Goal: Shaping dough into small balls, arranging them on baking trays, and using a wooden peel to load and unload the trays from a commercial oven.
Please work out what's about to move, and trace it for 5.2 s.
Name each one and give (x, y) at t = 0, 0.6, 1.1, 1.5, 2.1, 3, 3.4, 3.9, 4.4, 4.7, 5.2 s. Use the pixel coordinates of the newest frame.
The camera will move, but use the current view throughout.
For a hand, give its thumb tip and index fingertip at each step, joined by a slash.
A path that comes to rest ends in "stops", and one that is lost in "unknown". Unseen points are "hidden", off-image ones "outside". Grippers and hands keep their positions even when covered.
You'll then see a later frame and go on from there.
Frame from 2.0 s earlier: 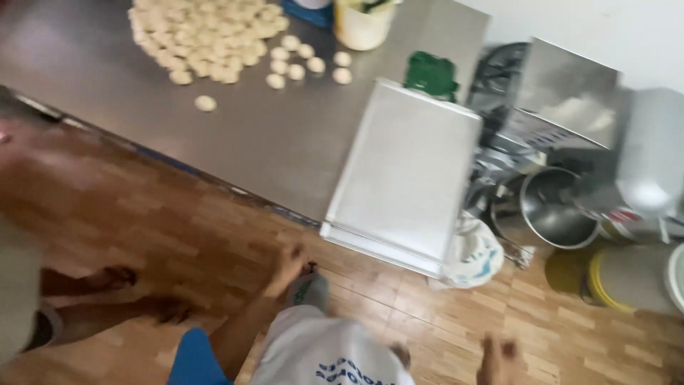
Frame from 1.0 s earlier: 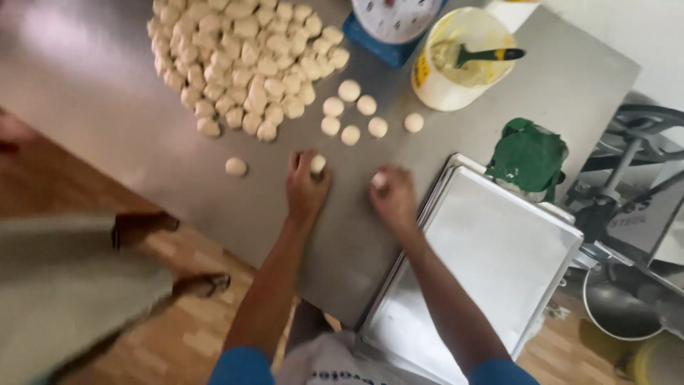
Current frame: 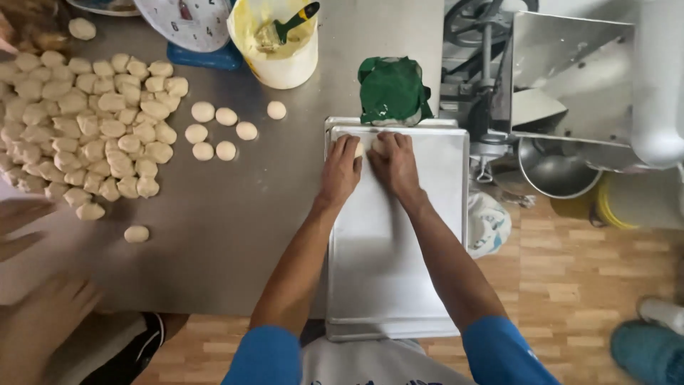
small round dough ball: (246, 130) (246, 130) (246, 130) (249, 129) (420, 147) (414, 151) stops
small round dough ball: (276, 110) (276, 110) (276, 110) (278, 110) (445, 146) (439, 148) stops
left hand: (358, 158)/(359, 139) (365, 171)/(360, 140) (289, 132)/(286, 124) (233, 135)/(234, 121) (421, 156)/(424, 142) (432, 177)/(430, 143) (375, 132)/(379, 117) (246, 155)/(251, 152) (239, 101)/(257, 72) (270, 85)/(245, 29) (260, 121)/(259, 89)
right hand: (372, 154)/(379, 135) (377, 169)/(378, 147) (363, 135)/(360, 121) (260, 115)/(253, 108) (443, 153)/(451, 135) (444, 164)/(447, 143) (405, 122)/(402, 93) (261, 52)/(262, 39) (318, 119)/(313, 92) (305, 86)/(285, 22) (329, 106)/(305, 87)

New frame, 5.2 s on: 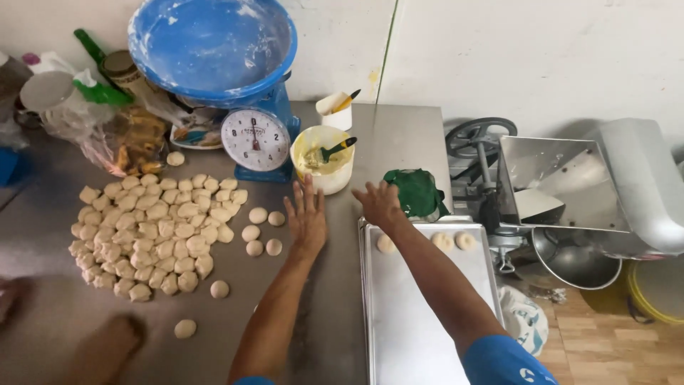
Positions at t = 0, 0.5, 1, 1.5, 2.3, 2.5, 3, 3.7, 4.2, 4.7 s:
small round dough ball: (219, 289) (219, 289) (219, 289) (219, 289) (219, 289) (219, 289) (242, 275) (396, 260) (387, 263) (385, 261)
small round dough ball: hidden (264, 308) (264, 308) (264, 308) (264, 308) (264, 308) (333, 280) (414, 258) (410, 262) (407, 262)
small round dough ball: hidden hidden hidden hidden hidden hidden hidden (241, 292) (241, 292) (224, 292)
left hand: (319, 216)/(320, 192) (373, 223)/(368, 193) (433, 229)/(434, 206) (542, 337)/(523, 297) outside/(334, 361) (237, 336)/(206, 308) (254, 285)/(242, 268) (411, 281)/(411, 253) (407, 280)/(403, 257) (251, 301)/(233, 277)
right hand: (371, 203)/(352, 190) (365, 183)/(376, 142) (470, 213)/(467, 192) (521, 297)/(515, 273) (374, 288)/(378, 268) (298, 281)/(296, 269) (330, 292)/(332, 274) (423, 276)/(423, 255) (431, 272)/(424, 262) (286, 299)/(281, 279)

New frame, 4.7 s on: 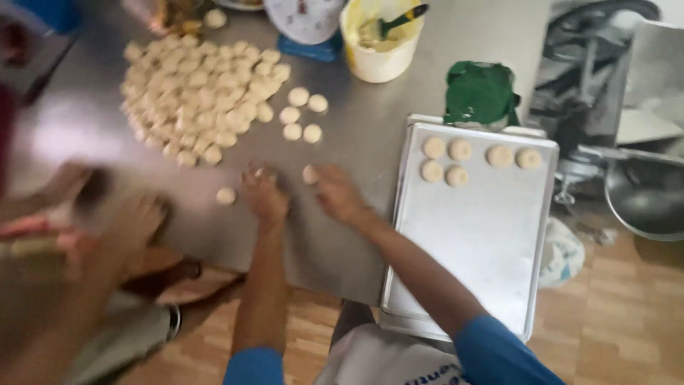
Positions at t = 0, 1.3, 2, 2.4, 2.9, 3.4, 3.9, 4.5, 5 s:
small round dough ball: (258, 174) (499, 182) (489, 182) stops
small round dough ball: (311, 174) (530, 185) (515, 186) stops
small round dough ball: (292, 132) (292, 132) (292, 132) (292, 132) (401, 185) (421, 198) stops
small round dough ball: (312, 133) (312, 133) (312, 133) (309, 135) (446, 201) stops
small round dough ball: hidden hidden hidden hidden hidden (247, 173) (247, 173) (261, 164) (496, 214)
small round dough ball: hidden hidden hidden hidden hidden (275, 190) (275, 190) (313, 193) (519, 217)
left hand: (283, 188)/(267, 161) (517, 216)/(527, 185) (370, 176)/(365, 167) (290, 150)/(276, 128) (397, 187)/(395, 176) (436, 227)/(445, 197) (363, 205)/(359, 188) (269, 169)/(256, 151) (496, 223)/(507, 207)
right hand: (317, 193)/(314, 171) (542, 208)/(552, 185) (451, 182)/(446, 165) (300, 137)/(303, 126) (433, 204)/(443, 187) (453, 228)/(462, 201) (428, 206)/(434, 190) (306, 202)/(305, 180) (519, 224)/(533, 209)

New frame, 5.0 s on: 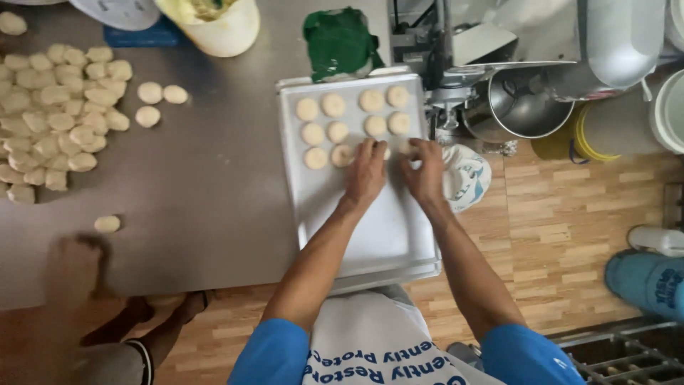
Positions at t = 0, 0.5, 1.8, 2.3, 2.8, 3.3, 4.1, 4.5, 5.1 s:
small round dough ball: (107, 224) (107, 224) (120, 219) (308, 205) (328, 259) stops
small round dough ball: (147, 115) (147, 115) (138, 122) (367, 195) (346, 256) (345, 257) (346, 248) stops
small round dough ball: hidden hidden hidden hidden hidden hidden hidden (78, 192) (119, 172)
small round dough ball: hidden hidden hidden (146, 160) (146, 160) (146, 160) (146, 160) (146, 160) (164, 165)
left hand: (382, 162)/(384, 144) (396, 175)/(397, 144) (103, 224)/(96, 219) (303, 217)/(300, 203) (327, 271)/(328, 255) (326, 297)/(322, 266) (327, 289)/(324, 258) (216, 238)/(207, 227) (136, 171)/(117, 161)
right hand: (404, 157)/(411, 138) (411, 166)/(413, 137) (112, 134)/(117, 121) (350, 207)/(359, 189) (345, 269)/(342, 251) (345, 287)/(335, 263) (347, 277)/(338, 255) (272, 232)/(259, 216) (170, 176)/(154, 159)

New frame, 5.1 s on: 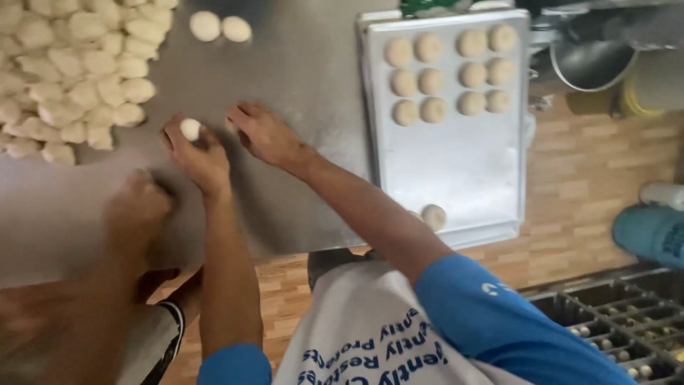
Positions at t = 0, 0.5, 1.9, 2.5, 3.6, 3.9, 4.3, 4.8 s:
small round dough ball: (190, 129) (477, 220) (473, 210) stops
small round dough ball: (233, 121) (514, 202) hidden (498, 205) stops
small round dough ball: hidden hidden (186, 215) (162, 162) (423, 208) (411, 196) stops
small round dough ball: hidden hidden hidden (252, 132) (434, 194) stops
left hand: (203, 127)/(184, 115) (480, 230)/(487, 213) (414, 220)/(413, 205) (178, 173)/(157, 150) (445, 243)/(441, 214) (435, 232)/(424, 202) (349, 201)/(335, 178) (205, 40)/outside
right hand: (246, 134)/(230, 114) (522, 216)/(531, 198) (448, 190)/(440, 179) (263, 140)/(254, 128) (467, 232)/(457, 208) (452, 225)/(443, 201) (436, 150)/(423, 141) (229, 33)/outside

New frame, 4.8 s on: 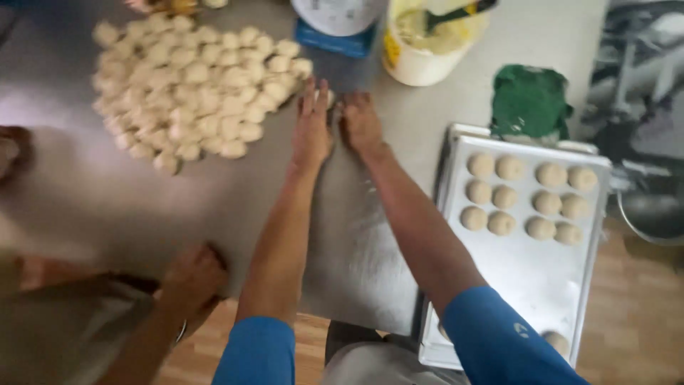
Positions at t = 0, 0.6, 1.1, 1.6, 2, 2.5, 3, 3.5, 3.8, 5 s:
small round dough ball: (324, 99) (385, 151) (532, 274) (546, 328) (547, 325) (544, 325) (534, 318) (534, 318) (534, 318) hidden
small round dough ball: (348, 106) (646, 349) (649, 368) (576, 335) (569, 329) (579, 337) (557, 321) stops
small round dough ball: hidden hidden hidden (275, 196) (275, 196) (275, 196) (275, 196) (275, 196) (274, 192) (471, 298)
small round dough ball: hidden hidden hidden (350, 193) (350, 193) (350, 193) (350, 193) (350, 193) (345, 200) (502, 300)
left hand: (323, 118)/(323, 86) (395, 163)/(399, 146) (560, 292)/(560, 283) (576, 361)/(583, 342) (578, 361)/(588, 340) outside/(591, 357) (554, 352)/(567, 346) (309, 233)/(285, 208) (285, 202)/(277, 185) (492, 338)/(497, 307)
right hand: (343, 117)/(343, 92) (635, 348)/(653, 339) outside/(669, 369) (590, 361)/(601, 335) (587, 361)/(591, 336) outside/(607, 360) (650, 357)/(644, 344) (397, 249)/(395, 218) (349, 208)/(345, 195) (518, 343)/(515, 313)

